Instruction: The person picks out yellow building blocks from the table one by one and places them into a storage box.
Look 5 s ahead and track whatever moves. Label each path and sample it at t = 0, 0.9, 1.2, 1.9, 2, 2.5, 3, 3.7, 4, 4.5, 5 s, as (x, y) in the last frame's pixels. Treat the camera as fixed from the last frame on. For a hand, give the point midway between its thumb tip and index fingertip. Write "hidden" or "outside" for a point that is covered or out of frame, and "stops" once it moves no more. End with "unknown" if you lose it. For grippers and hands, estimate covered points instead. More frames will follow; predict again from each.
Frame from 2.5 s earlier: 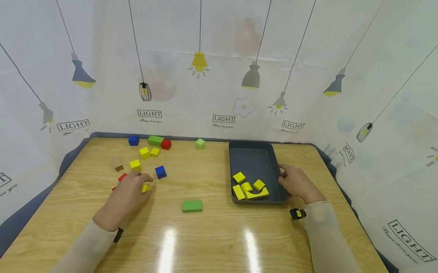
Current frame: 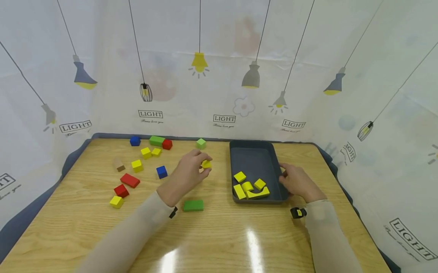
yellow cylinder block: (206, 164) (241, 154) (244, 156) (240, 159) (239, 159) stops
yellow cube block: (146, 152) (146, 152) (146, 152) (146, 152) (146, 152) (146, 152) (146, 152) (146, 152) (148, 152) (151, 152) (155, 152)
left hand: (212, 165) (243, 154) (245, 155) (243, 159) (243, 158) (234, 157) (212, 155) (180, 149) (170, 148) (163, 148) (158, 151)

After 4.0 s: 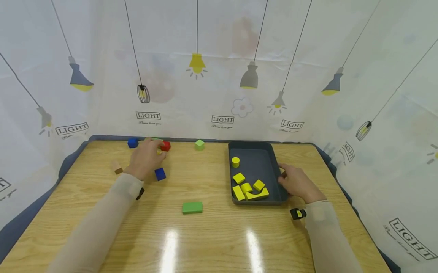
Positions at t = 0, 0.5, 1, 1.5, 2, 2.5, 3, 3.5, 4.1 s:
yellow cube block: (146, 154) (149, 154) (152, 154) (152, 154) (155, 151) (161, 149) (167, 149) (179, 151) (197, 154)
left hand: (168, 149) (161, 149) (157, 153) (158, 153) (161, 151) (166, 150) (173, 150) (185, 151) (201, 154)

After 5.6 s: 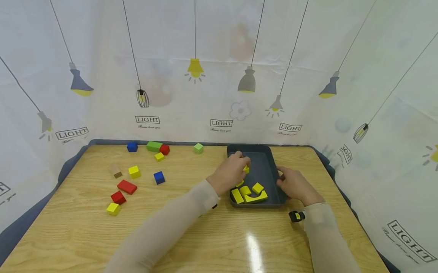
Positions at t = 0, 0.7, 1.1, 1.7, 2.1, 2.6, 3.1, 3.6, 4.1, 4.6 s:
yellow cube block: (113, 209) (113, 209) (113, 209) (113, 209) (113, 209) (113, 209) (113, 209) (113, 208) (116, 204) (137, 196)
left hand: (246, 168) (247, 171) (231, 164) (197, 165) (169, 174) (140, 191) (129, 196) (128, 198) (129, 195) (149, 192)

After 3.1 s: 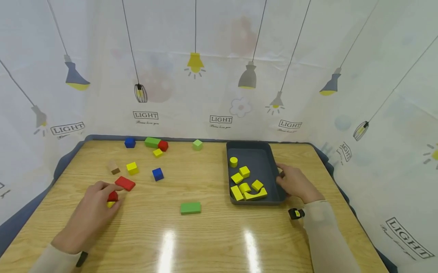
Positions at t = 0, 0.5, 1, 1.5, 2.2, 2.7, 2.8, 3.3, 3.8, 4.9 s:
yellow cube block: (110, 204) (111, 205) (114, 202) (136, 194) (169, 185) (189, 181) (193, 180) (216, 175) (244, 172) (258, 173)
left hand: (128, 193) (126, 195) (127, 192) (148, 190) (179, 184) (198, 181) (201, 180) (223, 176) (249, 173) (255, 169)

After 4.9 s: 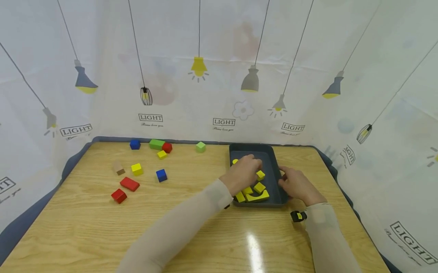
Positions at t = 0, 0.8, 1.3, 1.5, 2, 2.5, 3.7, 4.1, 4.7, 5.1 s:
yellow cube block: (137, 169) (137, 169) (137, 169) (137, 169) (137, 168) (137, 166) (141, 167) (145, 163) (163, 159) (178, 158)
left hand: (257, 171) (221, 160) (197, 159) (189, 159) (164, 160) (149, 165) (149, 165) (153, 162) (170, 158) (185, 158)

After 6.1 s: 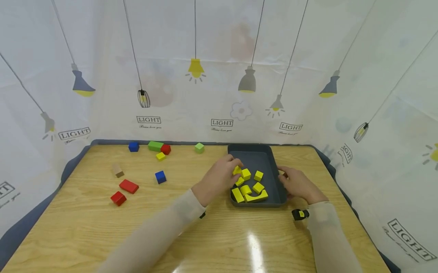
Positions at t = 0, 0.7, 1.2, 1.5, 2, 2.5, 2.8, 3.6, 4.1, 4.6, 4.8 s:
yellow cube block: (237, 171) (273, 189) (277, 197) stops
small flat yellow block: (161, 156) (161, 156) (161, 156) (161, 156) (161, 156) (161, 156) hidden hidden (169, 161) (180, 158) (185, 157)
left hand: (241, 170) (274, 187) (273, 190) (258, 181) (227, 166) (194, 155) (180, 154) (172, 160) (175, 161) (186, 158) (192, 157)

